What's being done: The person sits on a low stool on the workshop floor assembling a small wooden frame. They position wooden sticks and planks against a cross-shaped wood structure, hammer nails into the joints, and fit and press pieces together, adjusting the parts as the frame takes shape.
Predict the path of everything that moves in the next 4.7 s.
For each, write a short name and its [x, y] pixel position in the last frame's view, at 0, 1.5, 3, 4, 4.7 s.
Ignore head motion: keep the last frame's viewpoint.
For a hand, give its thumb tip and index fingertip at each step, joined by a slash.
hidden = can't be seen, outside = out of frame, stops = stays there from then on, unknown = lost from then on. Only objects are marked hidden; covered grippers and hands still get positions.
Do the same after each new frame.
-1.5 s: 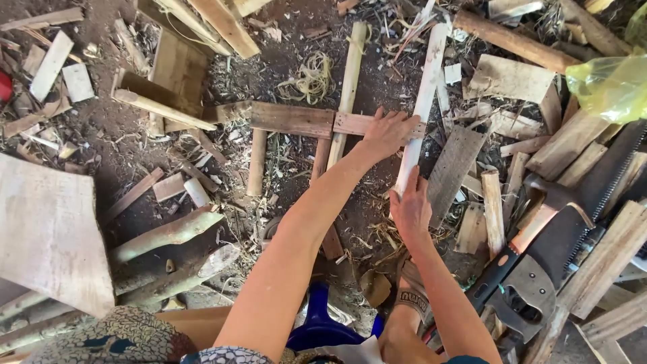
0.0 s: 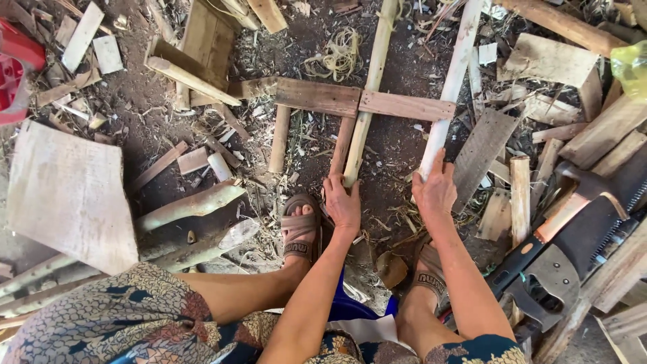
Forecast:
dark grey-brown plank: [479, 157] [461, 145] [386, 133] stops
left hand: [359, 183]/[343, 181] [319, 158]/[321, 155] [326, 155]/[330, 151] [341, 162]/[347, 176] [341, 164]/[349, 174]
right hand: [417, 173]/[443, 151] [465, 173]/[471, 162] [398, 149]/[396, 149] stops

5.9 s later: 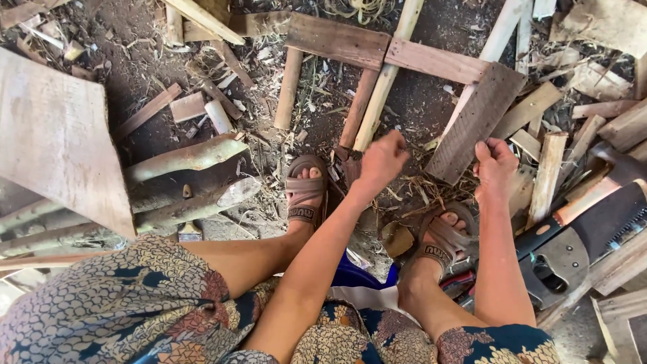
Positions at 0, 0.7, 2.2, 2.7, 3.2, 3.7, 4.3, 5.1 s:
short pinkish wooden slat: [438, 63] [438, 63] [432, 64] [429, 62] [423, 62] [425, 58] [425, 53] [430, 51]
dark grey-brown plank: [475, 123] [472, 124] [494, 160] stops
thin pale wood strip: [524, 40] [524, 40] [524, 40] [524, 40] [524, 40] [524, 40] [524, 40] [528, 15]
left hand: [405, 155]/[401, 147] [428, 126]/[432, 115] [486, 69]/[487, 65] [483, 64]/[484, 62] [476, 64]/[480, 60] [462, 63]/[480, 48] [465, 63]/[476, 56] [467, 57]/[479, 47]
right hand: [481, 143]/[481, 143] [479, 144]/[480, 143] outside outside outside outside [501, 60]/[506, 59] [506, 67]/[523, 43]

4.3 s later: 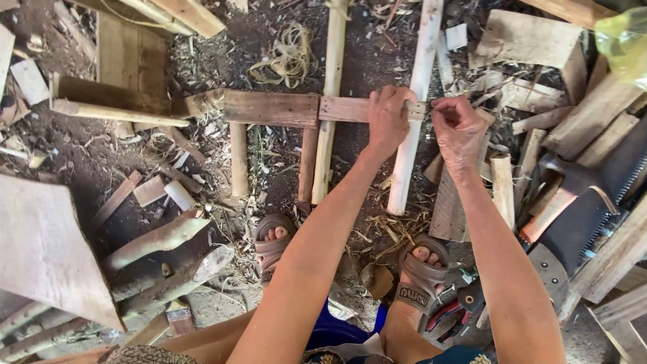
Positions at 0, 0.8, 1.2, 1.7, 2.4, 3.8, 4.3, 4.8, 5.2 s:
claw hammer: [533, 231] [533, 231] [533, 231] [533, 231] [533, 231] [533, 231] [545, 238] [470, 183] [463, 183]
thin pale wood strip: [445, 63] [448, 67] [458, 58] [458, 83] stops
left hand: [405, 111]/[412, 106] [404, 107]/[411, 99] [404, 108]/[412, 100] [406, 108]/[416, 98] [407, 114]/[419, 103] [424, 116]/[420, 116] stops
right hand: [432, 110]/[435, 109] [445, 107]/[453, 86] [478, 92]/[488, 76] [446, 103]/[447, 107] [433, 116]/[434, 110] [467, 146]/[479, 125] [543, 222]/[557, 222] [460, 173]/[464, 171] [447, 168]/[449, 163]

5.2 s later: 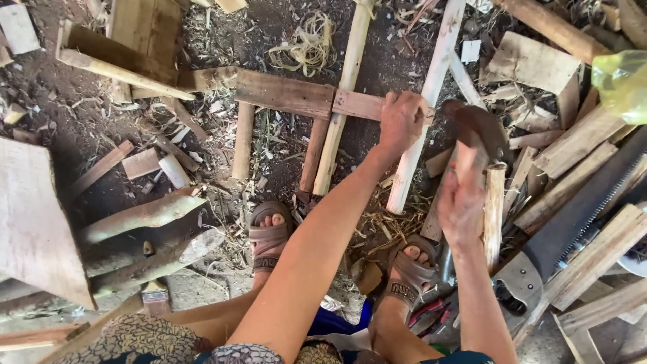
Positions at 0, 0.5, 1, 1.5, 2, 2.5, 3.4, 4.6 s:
claw hammer: [464, 182] [462, 184] [442, 185] [446, 182] [470, 205] [418, 199] [410, 198] [447, 184]
left hand: [424, 117]/[422, 113] [413, 114]/[420, 101] [409, 125]/[415, 100] [407, 113]/[414, 98] [430, 124]/[417, 109] [407, 121]/[421, 108] [405, 120]/[421, 103] [408, 123]/[429, 94]
right hand: [450, 167]/[450, 163] [452, 168]/[466, 149] [436, 164]/[438, 167] [443, 168]/[452, 142] [465, 192]/[461, 200] [438, 169]/[436, 185] [423, 171]/[420, 186] [447, 167]/[439, 166]

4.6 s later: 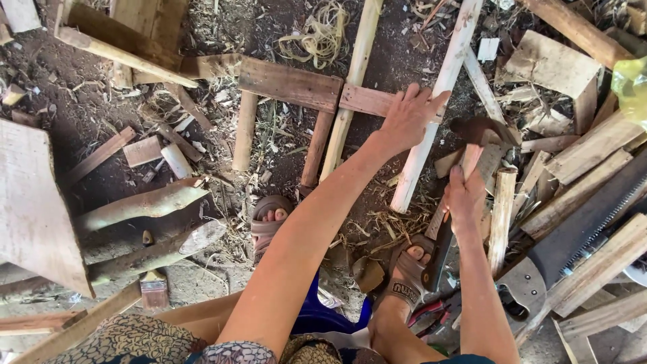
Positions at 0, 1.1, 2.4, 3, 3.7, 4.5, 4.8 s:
dark grey-brown plank: [445, 202] [445, 202] [445, 202] [445, 202] [445, 202] [440, 170] [441, 161]
claw hammer: [460, 187] [476, 191] [479, 193] [488, 190] [497, 213] [491, 210] [491, 210]
left hand: [420, 123]/[444, 94] [423, 122]/[435, 98] [424, 124]/[428, 95] [415, 124]/[431, 102] [419, 125]/[430, 99] [423, 129]/[429, 99] [415, 114]/[431, 94]
right hand: [460, 170]/[452, 168] [400, 171]/[427, 159] [468, 194]/[486, 189] [479, 184]/[482, 181] [491, 211]/[503, 209] [446, 184]/[443, 192] [444, 181]/[443, 182]

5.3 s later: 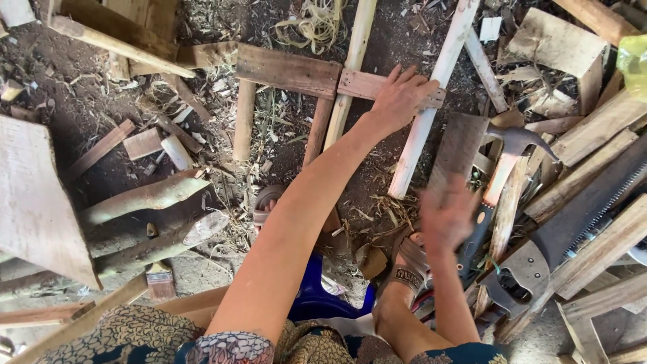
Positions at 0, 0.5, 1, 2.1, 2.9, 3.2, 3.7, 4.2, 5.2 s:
short pinkish wooden slat: [379, 88] [380, 88] [378, 89] [378, 87] [381, 92] [379, 90] [379, 85] [383, 91] [387, 77]
claw hammer: [491, 197] [491, 197] [491, 197] [492, 195] [479, 189] [461, 173] [471, 166] [474, 176] [549, 220]
left hand: [419, 106]/[434, 85] [422, 102]/[434, 86] [422, 101]/[436, 84] [413, 110]/[435, 82] [415, 101]/[432, 87] [414, 100]/[430, 87] [420, 94]/[429, 79] [420, 99]/[437, 83] [384, 204]/[378, 179]
right hand: [424, 186]/[460, 175] [402, 183]/[423, 155] [400, 182]/[420, 153] [481, 200]/[496, 202] [469, 188]/[469, 189] [453, 168]/[457, 175] [464, 165]/[471, 162] [465, 171]/[463, 178] unknown

